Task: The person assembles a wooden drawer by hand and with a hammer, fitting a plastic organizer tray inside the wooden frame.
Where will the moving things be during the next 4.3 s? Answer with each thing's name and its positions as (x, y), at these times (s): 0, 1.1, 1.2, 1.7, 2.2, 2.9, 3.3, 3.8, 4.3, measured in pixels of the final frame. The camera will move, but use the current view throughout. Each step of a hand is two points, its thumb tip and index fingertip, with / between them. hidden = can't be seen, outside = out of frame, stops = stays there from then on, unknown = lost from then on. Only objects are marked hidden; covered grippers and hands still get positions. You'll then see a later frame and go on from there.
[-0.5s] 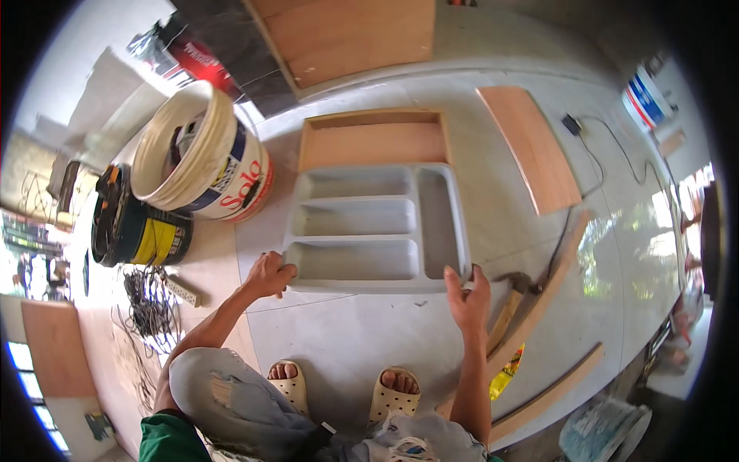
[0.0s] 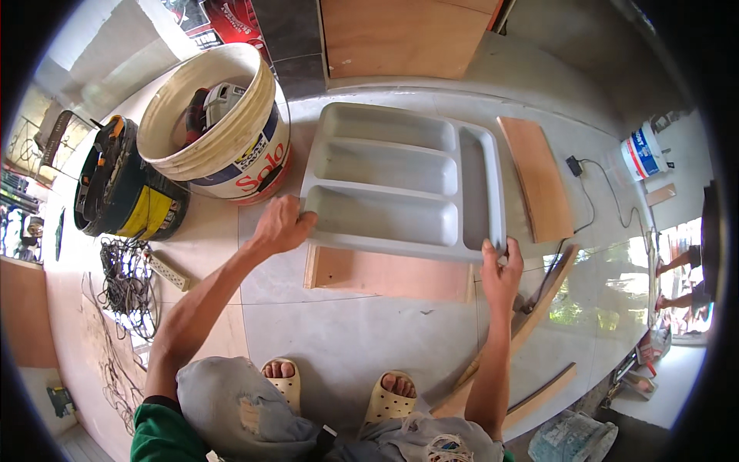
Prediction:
gray plastic organizer tray: (402, 182) (402, 166) (401, 167) (404, 169) (409, 175) (408, 171) (417, 191) (417, 207) (415, 201)
left hand: (309, 218)/(291, 222) (327, 189)/(315, 200) (328, 190)/(316, 202) (323, 207)/(314, 200) (327, 209)/(320, 171) (320, 206)/(312, 180) (385, 252)/(414, 198) (389, 264)/(434, 229) (391, 265)/(426, 242)
right hand: (487, 244)/(493, 245) (469, 206)/(473, 216) (469, 206)/(473, 216) (494, 220)/(485, 220) (454, 232)/(478, 217) (458, 244)/(466, 226) (435, 272)/(452, 252) (477, 295)/(493, 287) (592, 445)/(613, 415)

